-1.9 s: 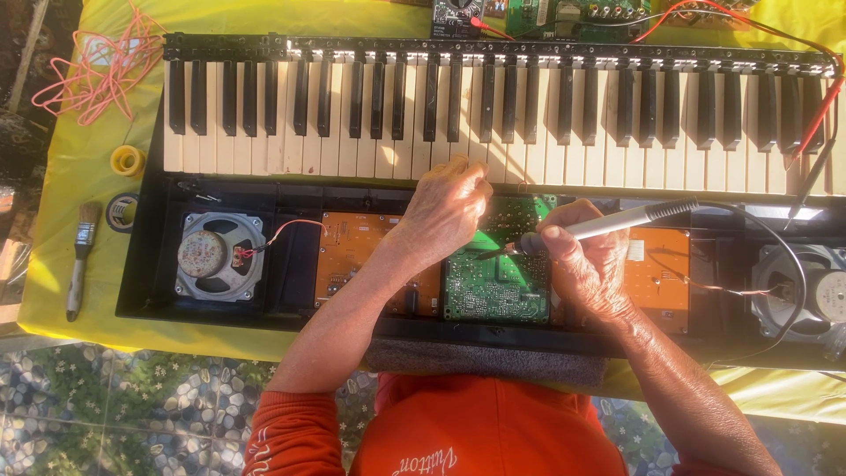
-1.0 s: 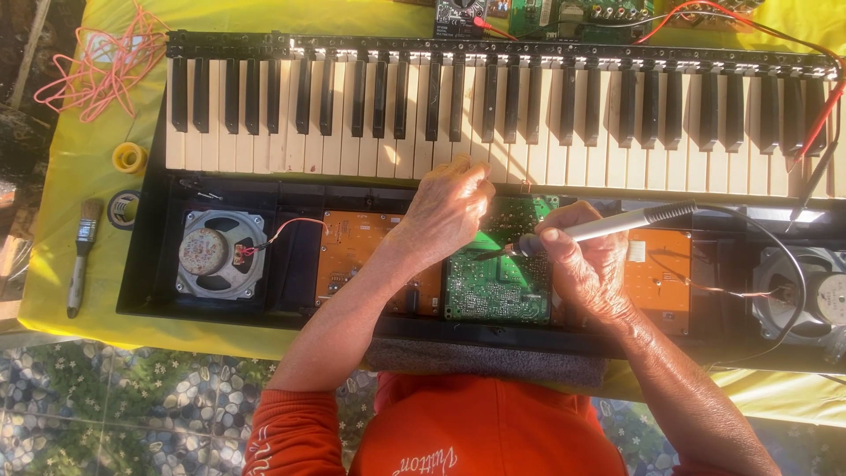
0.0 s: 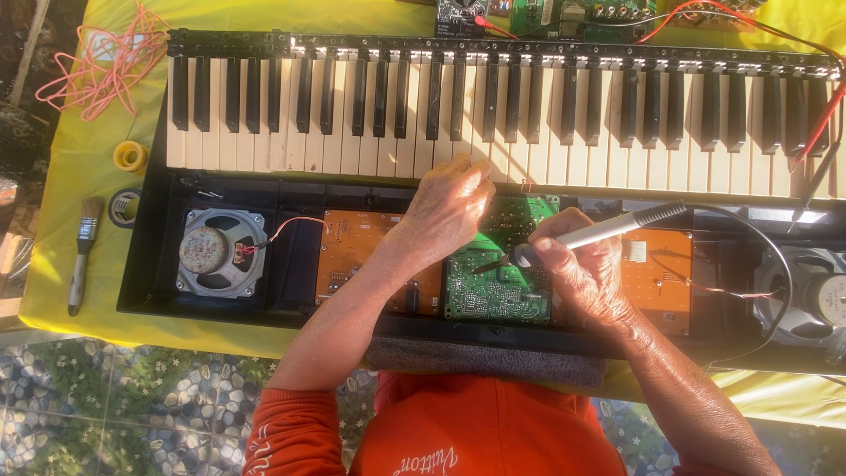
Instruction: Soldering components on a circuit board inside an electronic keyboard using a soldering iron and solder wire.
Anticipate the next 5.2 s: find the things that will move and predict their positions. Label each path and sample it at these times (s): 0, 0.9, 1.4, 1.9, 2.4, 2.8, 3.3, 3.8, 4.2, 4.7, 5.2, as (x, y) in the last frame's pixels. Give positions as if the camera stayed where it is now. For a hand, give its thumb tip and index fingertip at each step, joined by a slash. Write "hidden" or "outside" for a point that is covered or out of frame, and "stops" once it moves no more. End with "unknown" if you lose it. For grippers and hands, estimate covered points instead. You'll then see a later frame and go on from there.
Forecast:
white and grey soldering iron: (579, 238) (573, 240) (570, 242) (568, 244) (569, 244) (565, 243) stops
right hand: (534, 239)/(529, 238) (532, 243)/(526, 243) (530, 249)/(523, 249) (528, 250)/(520, 249) (524, 248)/(517, 250) (516, 249)/(511, 246) (512, 254)/(507, 248) (520, 256)/(514, 251) (518, 256)/(510, 252) stops

